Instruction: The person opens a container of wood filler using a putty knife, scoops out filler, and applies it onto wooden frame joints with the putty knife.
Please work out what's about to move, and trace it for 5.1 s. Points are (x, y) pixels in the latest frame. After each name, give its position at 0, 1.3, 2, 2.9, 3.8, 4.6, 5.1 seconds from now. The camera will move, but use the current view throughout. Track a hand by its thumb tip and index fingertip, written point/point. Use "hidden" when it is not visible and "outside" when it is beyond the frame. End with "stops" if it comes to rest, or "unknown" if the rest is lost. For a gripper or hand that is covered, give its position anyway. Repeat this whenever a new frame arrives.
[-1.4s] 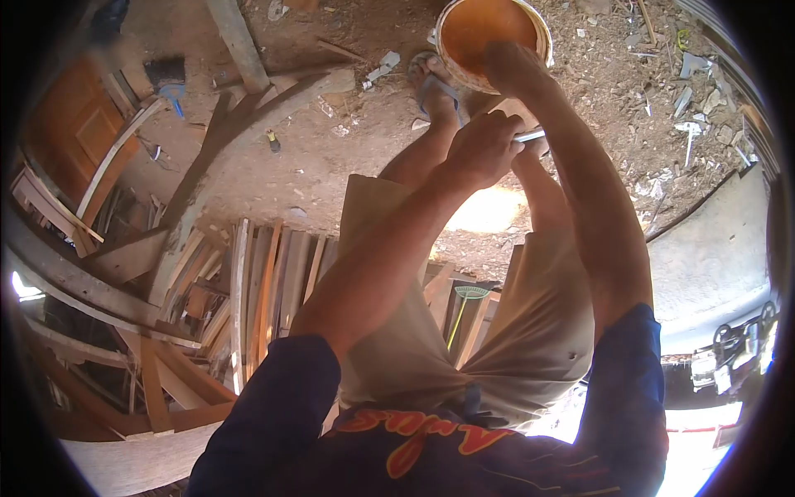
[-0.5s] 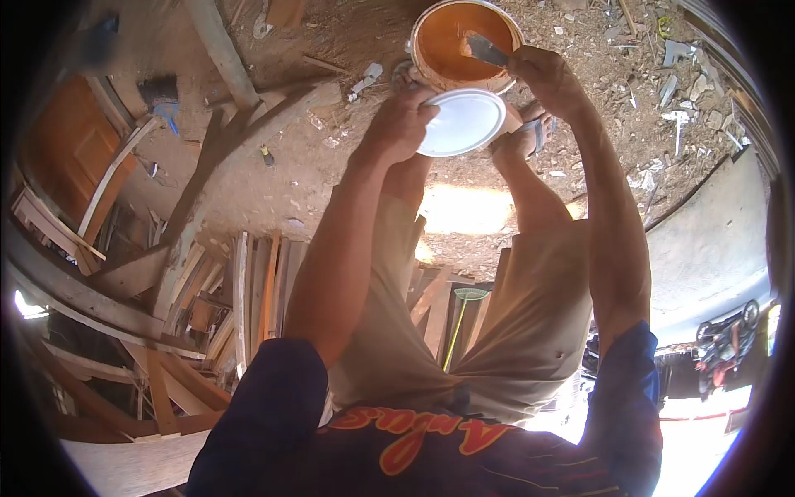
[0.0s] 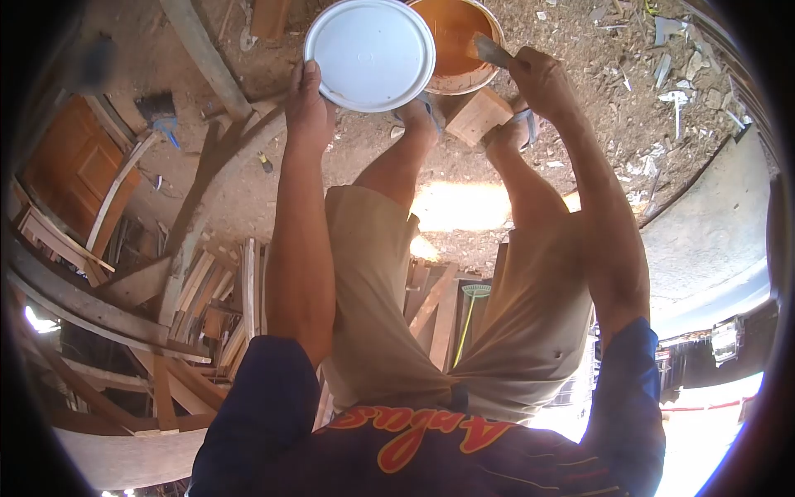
metal putty knife: (499, 56) (616, 141) (638, 131) (652, 136) (641, 125) (660, 242) outside
round white plastic lid: (369, 53) (444, 49) (521, 52) (516, 24) (439, 42) stops
left hand: (311, 62)/(317, 51) (395, 46)/(372, 31) (525, 85)/(528, 8) outside (387, 43)/(378, 18) (453, 161)/(373, 114) (347, 327)/(332, 304)
right hand: (509, 60)/(517, 67) (622, 147)/(610, 157) (640, 140)/(623, 154) (653, 145)/(633, 153) (641, 135)/(625, 146) (660, 269)/(635, 252) outside

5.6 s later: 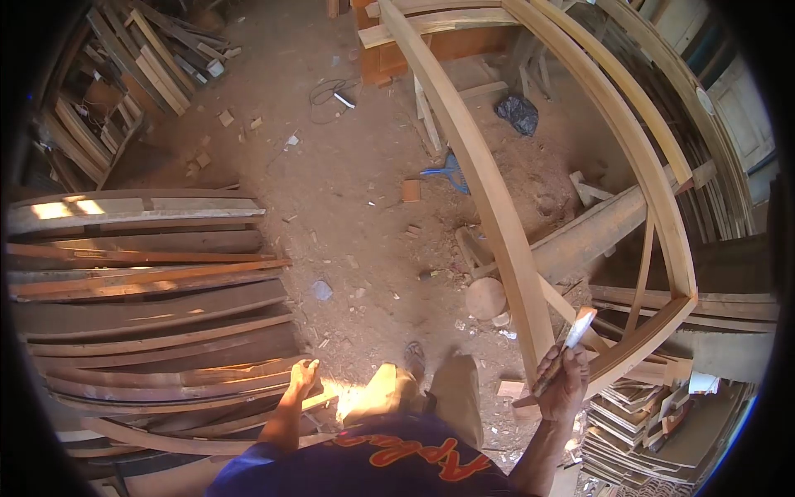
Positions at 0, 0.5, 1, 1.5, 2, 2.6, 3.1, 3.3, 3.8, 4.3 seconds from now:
metal putty knife: (569, 345) (442, 119) (388, 22) outside outside outside outside outside outside outside
left hand: (317, 361)/(314, 363) (294, 267)/(301, 270) (290, 203)/(291, 212) (306, 42)/(308, 48) (324, 56)/(324, 63) (348, 14)/(353, 18) (365, 9)/(374, 2) (366, 10)/(376, 5) stops
right hand: (574, 349)/(568, 346) (444, 121)/(439, 120) (388, 21)/(386, 23) outside/(381, 1) outside outside outside outside outside outside

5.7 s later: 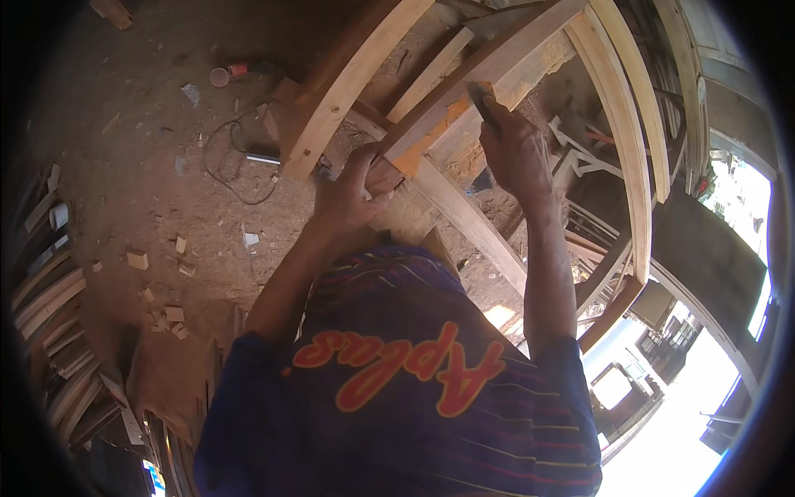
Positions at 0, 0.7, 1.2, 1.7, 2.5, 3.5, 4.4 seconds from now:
metal putty knife: (486, 107) (510, 81) (508, 91) (477, 119) (487, 137) (430, 181) (608, 82)
right hand: (489, 122)/(489, 99) (522, 109)/(516, 76) (520, 115)/(512, 90) (489, 142)/(482, 117) (504, 150)/(499, 125) (444, 210)/(437, 177) (607, 92)/(597, 84)

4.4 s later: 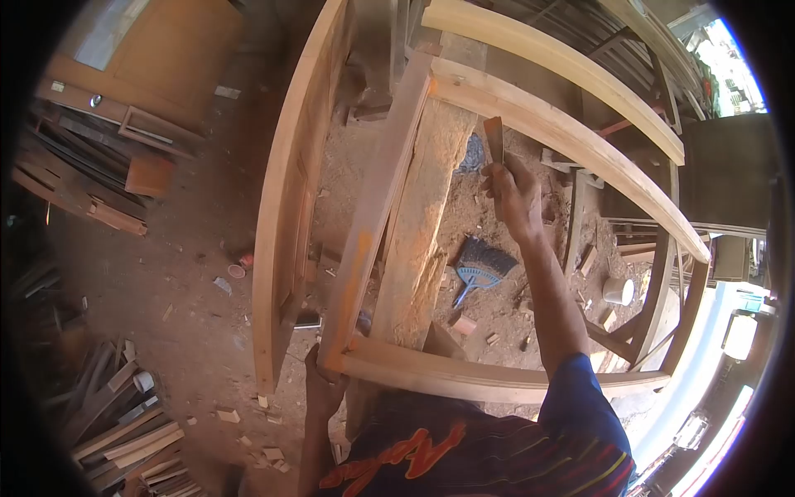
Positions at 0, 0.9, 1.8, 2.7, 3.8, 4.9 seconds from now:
metal putty knife: (496, 147) (465, 87) (443, 80) (541, 127) (575, 132) (454, 71)
left hand: (348, 372)/(318, 343) (356, 371)/(328, 347) (353, 371)/(335, 346) (355, 371)/(338, 348) (365, 366)/(344, 342) (355, 370)/(330, 342)
right hand: (499, 165)/(487, 159) (472, 102)/(468, 86) (465, 90)/(451, 76) (537, 137)/(540, 122) (592, 146)/(584, 130) (472, 67)/(457, 63)

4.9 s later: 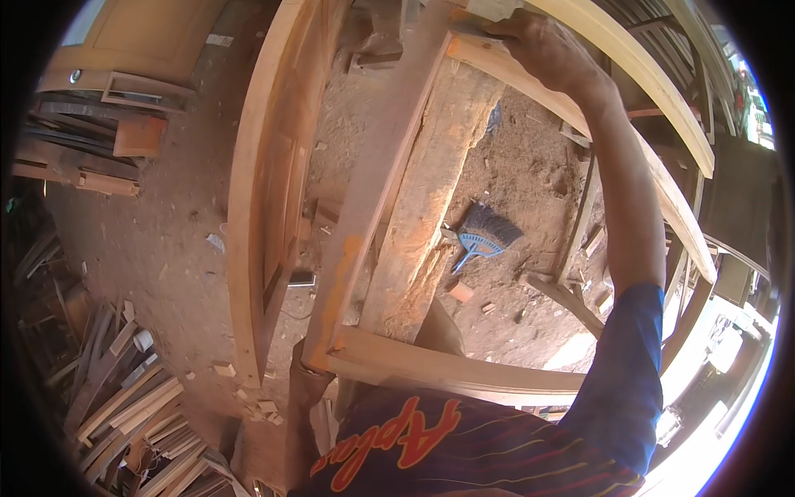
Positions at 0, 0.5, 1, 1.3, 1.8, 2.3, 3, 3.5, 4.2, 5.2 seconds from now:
metal putty knife: (484, 30) (482, 37) (496, 46) (510, 97) (387, 359) (342, 375) (333, 374) (338, 378) (395, 364) (349, 376)
left hand: (342, 367)/(316, 336) (340, 368)/(317, 336) (342, 367)/(317, 336) (340, 369)/(322, 341) (336, 366)/(313, 334) (333, 375)/(311, 336) (325, 373)/(304, 347) (327, 373)/(305, 345) (333, 369)/(311, 339) (342, 371)/(336, 362)
right hand: (510, 29)/(490, 20) (517, 35)/(487, 32) (531, 53)/(500, 37) (523, 106)/(500, 86) (400, 369)/(385, 353) (353, 391)/(349, 375) (342, 394)/(342, 379) (349, 394)/(345, 380) (408, 383)/(405, 368) (368, 393)/(363, 374)

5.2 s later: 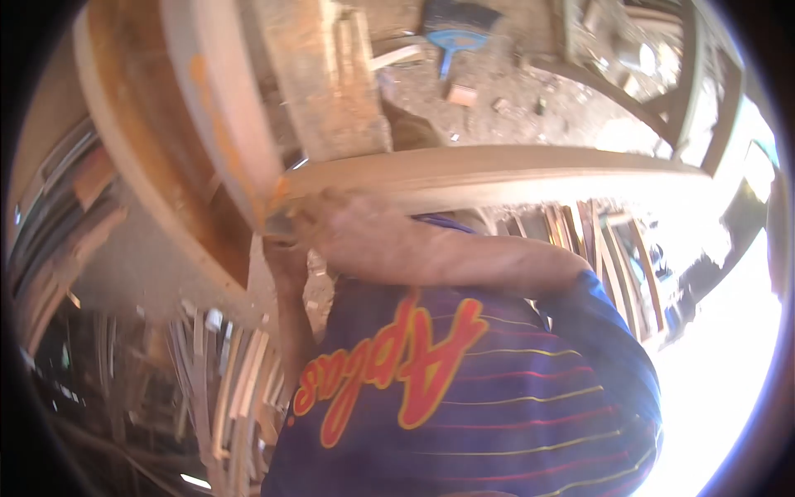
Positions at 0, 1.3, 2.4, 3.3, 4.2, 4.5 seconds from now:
metal putty knife: (288, 226) (583, 223) (589, 229) (552, 215) (542, 222) (541, 231)
left hand: (318, 228)/(307, 219) (517, 217)/(542, 193) (514, 206)/(547, 203) (471, 205)/(482, 180) (472, 204)/(478, 176) (474, 202)/(507, 189)
right hand: (327, 240)/(305, 216) (573, 240)/(578, 223) (580, 245)/(577, 231) (548, 236)/(550, 215) (543, 249)/(545, 225) (540, 254)/(548, 231)

